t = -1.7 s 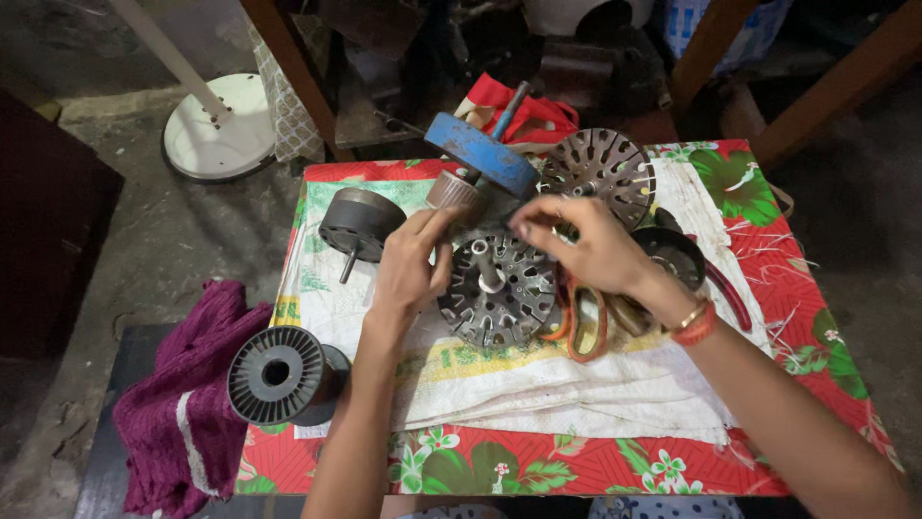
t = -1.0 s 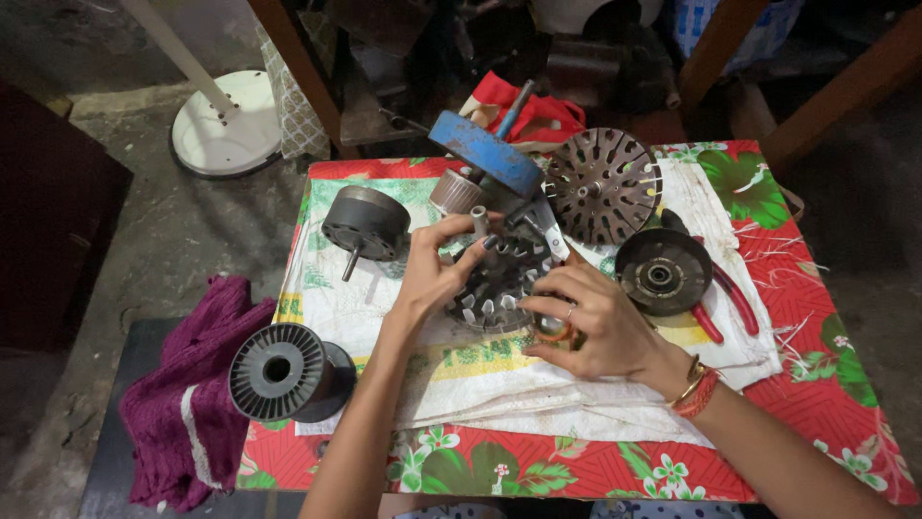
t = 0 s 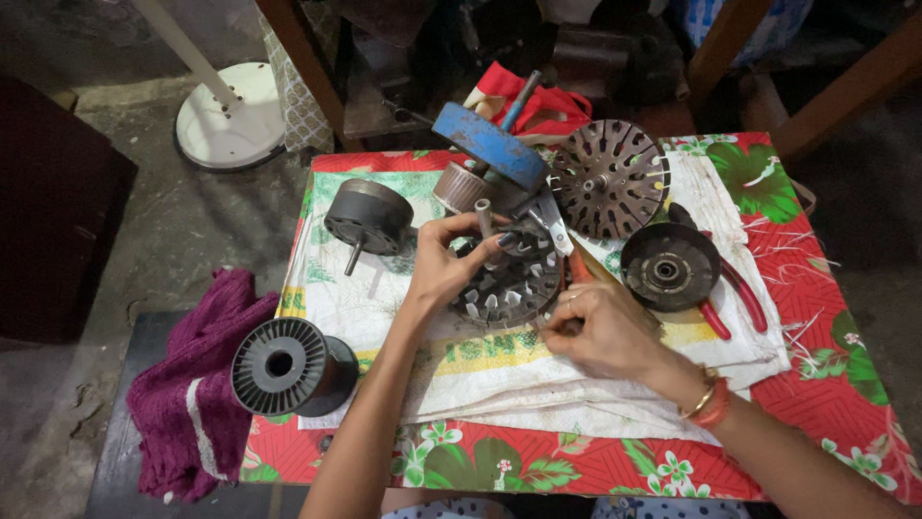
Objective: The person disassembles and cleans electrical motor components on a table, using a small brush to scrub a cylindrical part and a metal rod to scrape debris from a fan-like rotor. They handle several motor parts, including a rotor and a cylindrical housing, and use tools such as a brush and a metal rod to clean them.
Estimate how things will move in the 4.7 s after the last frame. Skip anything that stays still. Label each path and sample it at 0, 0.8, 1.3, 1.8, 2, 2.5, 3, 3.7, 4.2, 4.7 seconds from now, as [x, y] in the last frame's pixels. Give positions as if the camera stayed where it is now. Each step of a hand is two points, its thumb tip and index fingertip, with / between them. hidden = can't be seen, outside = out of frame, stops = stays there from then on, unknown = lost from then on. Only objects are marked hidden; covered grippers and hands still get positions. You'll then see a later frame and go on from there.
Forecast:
left hand: [502, 242]/[503, 227] [497, 246]/[494, 228] [493, 243]/[490, 228] [500, 243]/[496, 232] [499, 243]/[499, 229] [501, 243]/[493, 230] [401, 293]/[374, 268] [467, 329]/[472, 319] [561, 287]/[564, 260] [553, 294]/[562, 261]
right hand: [545, 339]/[553, 331] [520, 334]/[508, 302] [570, 275]/[559, 270] [521, 323]/[518, 306] [531, 306]/[527, 302] [634, 230]/[631, 203] [563, 276]/[557, 255] [564, 278]/[558, 257] [551, 310]/[563, 263] [542, 315]/[547, 295]

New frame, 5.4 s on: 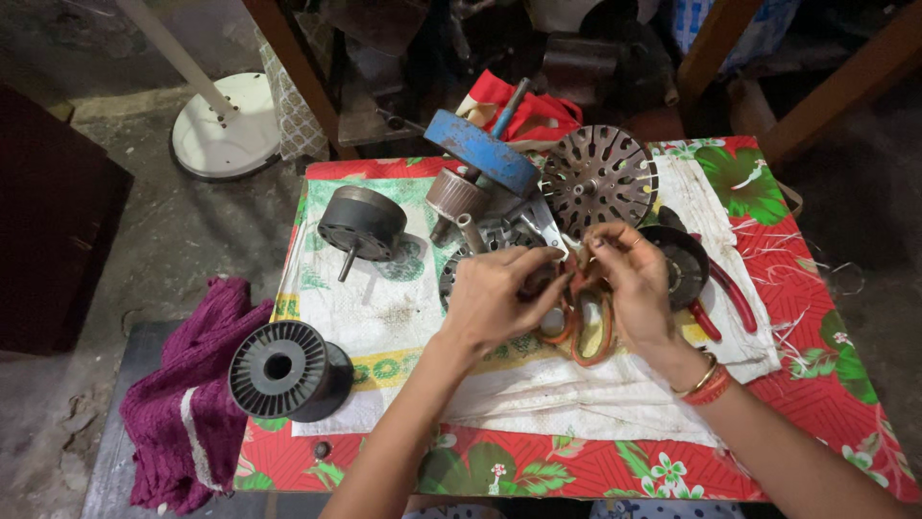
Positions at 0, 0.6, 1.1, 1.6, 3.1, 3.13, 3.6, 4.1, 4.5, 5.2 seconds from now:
orange-handled scissors: [575, 281] [575, 281] [575, 281] [575, 281] [767, 203] [751, 220] [711, 252] stops
left hand: [557, 280]/[554, 259] [519, 267]/[518, 259] [506, 269]/[511, 256] [506, 257]/[510, 247] [503, 252]/[505, 244] [502, 253]/[506, 244] [496, 259]/[508, 241] [504, 243]/[499, 219] [483, 232]/[472, 215] [471, 207]/[449, 188]
right hand: [598, 244]/[588, 240] [622, 230]/[618, 223] [538, 280]/[539, 255] [540, 257]/[538, 245] [763, 240]/[758, 221] [762, 241]/[759, 221] [556, 256]/[548, 221] [546, 259]/[541, 248] stops

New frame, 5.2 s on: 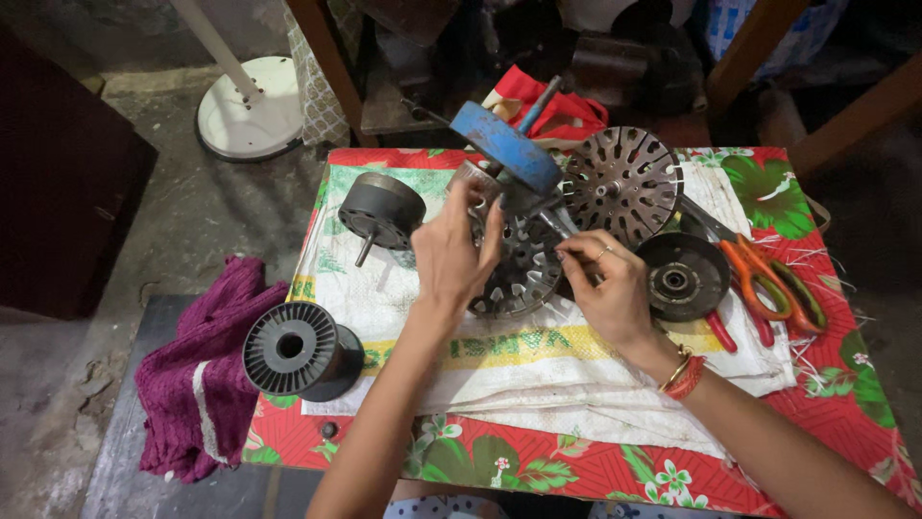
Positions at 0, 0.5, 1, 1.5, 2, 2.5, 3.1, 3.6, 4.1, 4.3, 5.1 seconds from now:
left hand: [498, 198]/[477, 179] [543, 265]/[537, 250] [523, 253]/[531, 241] [522, 279]/[523, 266] stops
right hand: [566, 255]/[563, 245] [574, 252]/[572, 241] [566, 271]/[564, 261] [562, 289]/[563, 285] [561, 295]/[565, 295] [563, 301]/[574, 308] [556, 302]/[573, 313] [546, 313]/[557, 316] [536, 324]/[541, 321] [536, 322]/[541, 320] [539, 317]/[540, 305]

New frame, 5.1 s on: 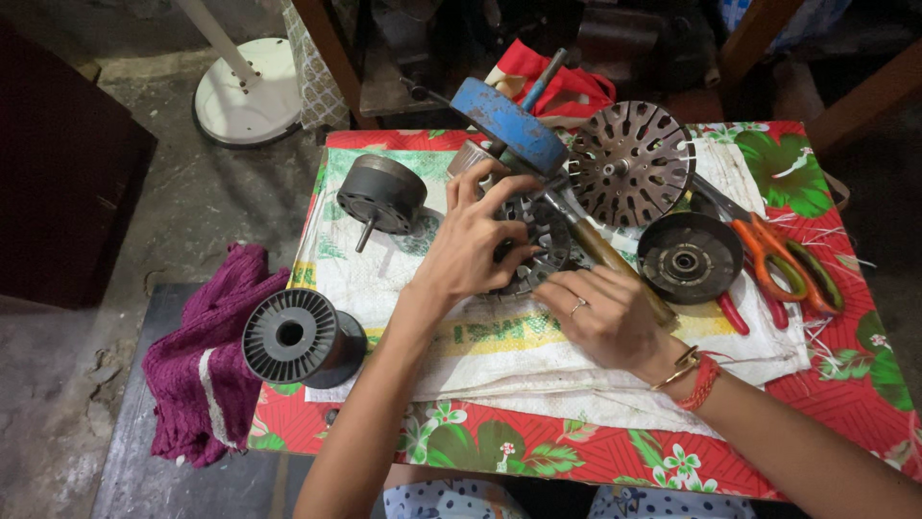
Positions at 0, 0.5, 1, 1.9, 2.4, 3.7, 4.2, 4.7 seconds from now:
left hand: [526, 256]/[526, 244] [525, 255]/[523, 245] [526, 255]/[520, 246] [524, 257]/[523, 244] [523, 260]/[518, 253] [526, 275]/[519, 264] stops
right hand: [544, 301]/[545, 290] [540, 318]/[543, 314] [540, 308]/[540, 297] [553, 284]/[536, 272] [547, 258]/[549, 248] [576, 279]/[577, 271] [578, 271]/[580, 259] [578, 271]/[583, 261]

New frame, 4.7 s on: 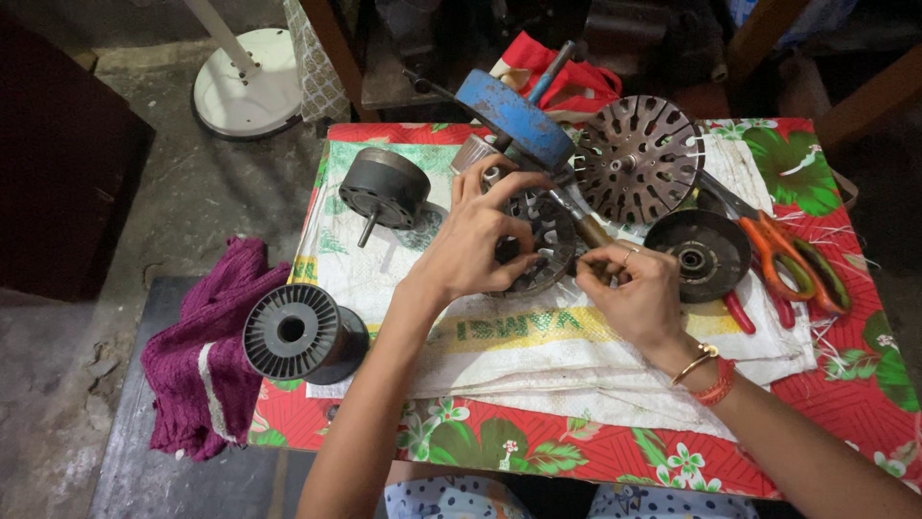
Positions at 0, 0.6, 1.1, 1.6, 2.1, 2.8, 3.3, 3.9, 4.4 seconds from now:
right hand: [583, 266]/[587, 257] [590, 253]/[593, 248] [580, 276]/[583, 271] [570, 285]/[574, 278] [551, 305]/[552, 299] [543, 312]/[545, 304] [546, 303]/[549, 293] [557, 287]/[555, 276] [543, 268]/[543, 258]

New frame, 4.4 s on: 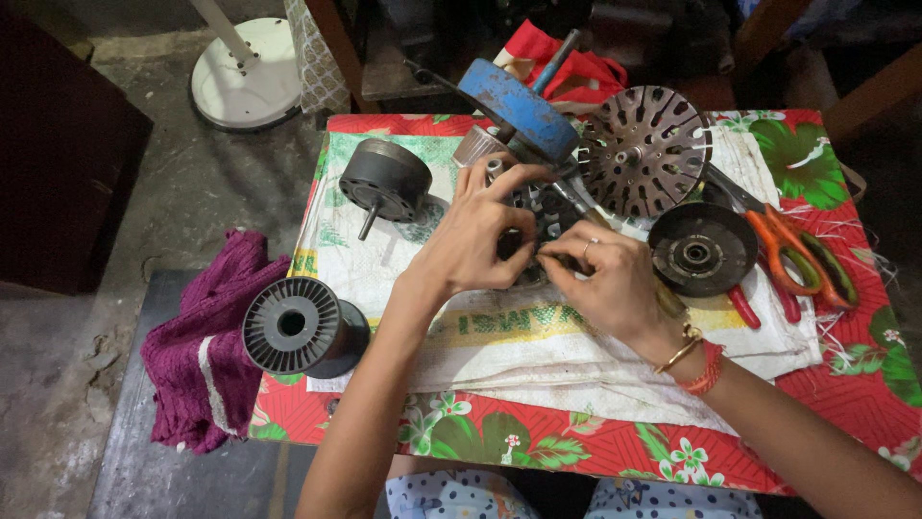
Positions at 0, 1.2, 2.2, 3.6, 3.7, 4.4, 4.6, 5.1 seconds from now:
black ribbed wire spool: [301, 327] [301, 327] [301, 327] [309, 322] [311, 319] [353, 275] stops
left hand: [525, 253]/[526, 251] [531, 291]/[516, 273] [520, 240]/[524, 239] [527, 259]/[549, 246] [527, 259]/[549, 248] [527, 257]/[549, 247] [526, 257]/[548, 246] [523, 262]/[535, 253]
right hand: [546, 260]/[546, 249] [552, 245]/[555, 239] [571, 282]/[526, 255] [556, 290]/[525, 276] [561, 288]/[533, 281] [592, 266]/[576, 294] [563, 287]/[559, 312] [549, 298]/[542, 314]

